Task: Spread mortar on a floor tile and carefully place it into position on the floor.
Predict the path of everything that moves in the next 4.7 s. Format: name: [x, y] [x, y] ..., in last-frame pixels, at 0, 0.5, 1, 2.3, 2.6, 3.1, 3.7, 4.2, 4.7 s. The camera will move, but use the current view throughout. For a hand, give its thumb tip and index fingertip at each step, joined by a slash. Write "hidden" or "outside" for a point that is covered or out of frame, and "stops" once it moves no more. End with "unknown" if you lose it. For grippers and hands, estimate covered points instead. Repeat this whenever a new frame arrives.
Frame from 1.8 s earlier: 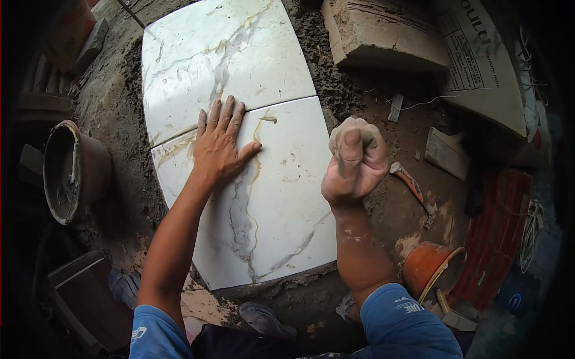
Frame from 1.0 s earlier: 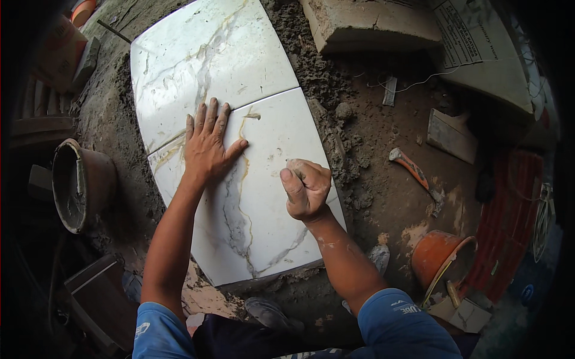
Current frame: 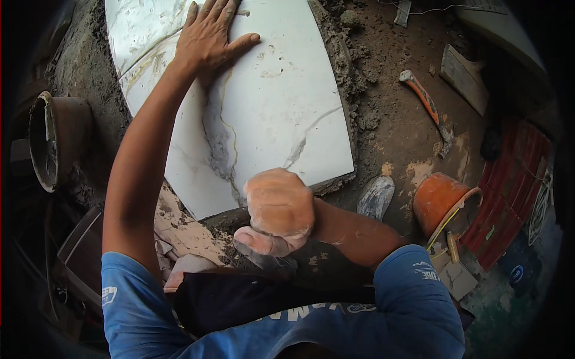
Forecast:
white marble-patterned floor tile: [241, 103] [251, 103] [252, 100] [248, 96] [247, 96] [248, 95] [249, 97] [253, 94] [251, 102]
left hand: [255, 39]/outside [272, 41]/outside [266, 34]/outside [218, 46]/[176, 26] [209, 56]/[168, 41] [199, 58]/[167, 44] [197, 49]/[157, 45] [197, 48]/[157, 44] [174, 59]/[151, 48]
right hand: [239, 232]/[274, 225] [293, 166]/[306, 175] [278, 138]/[288, 146] unknown

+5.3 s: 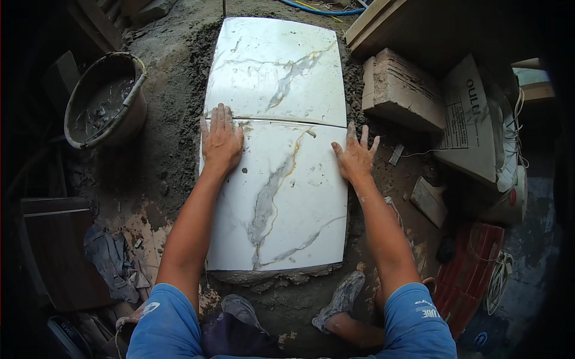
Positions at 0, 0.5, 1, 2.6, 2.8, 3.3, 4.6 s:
left hand: [239, 128]/[225, 107] [238, 193]/[227, 168] [231, 237]/[213, 216] [195, 235]/[197, 223] [214, 234]/[221, 217] [253, 175]/[252, 123] [280, 166]/[252, 117]
right hand: [333, 144]/[353, 124] [385, 200]/[394, 190] [328, 198]/[339, 182] [420, 231]/[422, 219] [417, 237]/[420, 226] [394, 233]/[396, 223] [332, 189]/[351, 176]

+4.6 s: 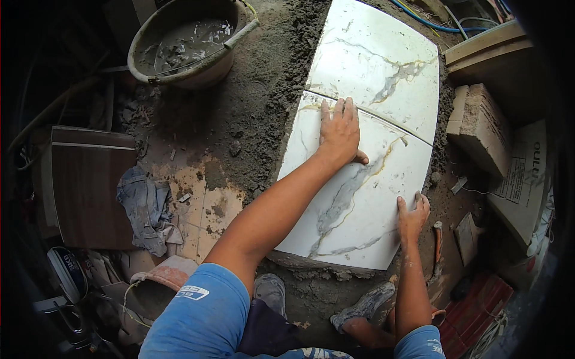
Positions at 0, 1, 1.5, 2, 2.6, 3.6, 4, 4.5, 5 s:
left hand: [365, 162]/[352, 105] [297, 84]/[303, 79] [285, 96]/[293, 91] [258, 188]/[271, 178] [275, 238]/[281, 224] [334, 151]/[340, 100] [336, 154]/[333, 99] [339, 155]/[327, 107] [335, 148]/[313, 103]
right hand: [400, 200]/[420, 193] [399, 198]/[418, 191] [400, 197]/[418, 191] [402, 193]/[420, 188] [388, 201]/[410, 189] [392, 171]/[411, 160] [382, 149]/[396, 133] [394, 150]/[405, 139] [383, 139]/[388, 127]

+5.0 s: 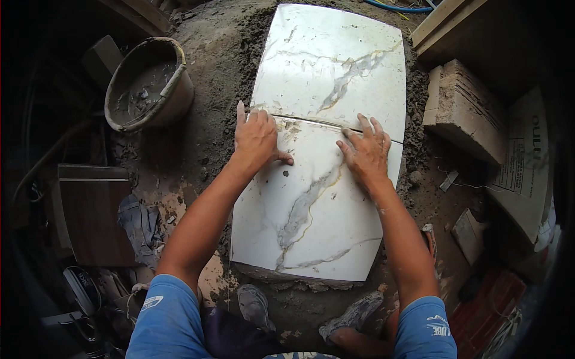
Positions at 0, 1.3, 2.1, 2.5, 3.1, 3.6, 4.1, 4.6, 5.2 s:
left hand: [291, 164]/[265, 122] [258, 119]/[238, 96] [270, 183]/[266, 134] [264, 217]/[264, 176] unknown
right hand: [343, 146]/[350, 132] [371, 205]/[375, 204] [332, 184]/[338, 198] [247, 106]/[252, 132] [266, 107]/[242, 119] [281, 126]/[288, 140] [345, 200]/[361, 185] [344, 194]/[361, 180] [342, 196]/[358, 182]

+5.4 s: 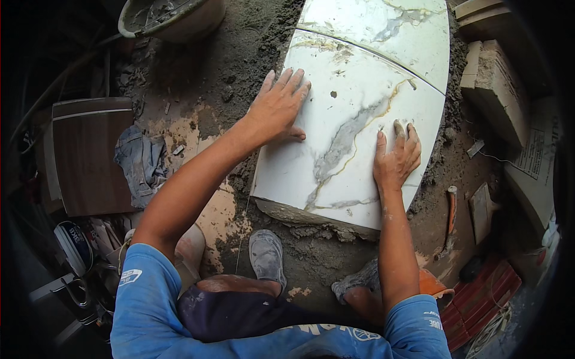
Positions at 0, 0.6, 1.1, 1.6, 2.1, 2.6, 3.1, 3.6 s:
left hand: [299, 135]/[307, 82] [310, 94]/[311, 31] [306, 90]/[309, 28] [341, 100]/[336, 42] [342, 99]/[340, 42] [331, 93]/[344, 38] [404, 122]/[422, 99] [294, 282]/[291, 269]
right hand: [380, 136]/[397, 124] [371, 137]/[389, 125] [390, 136]/[416, 126] [398, 177]/[422, 172] [398, 174]/[421, 170] [408, 212]/[418, 211] [470, 220]/[473, 211] [447, 282]/[456, 262]

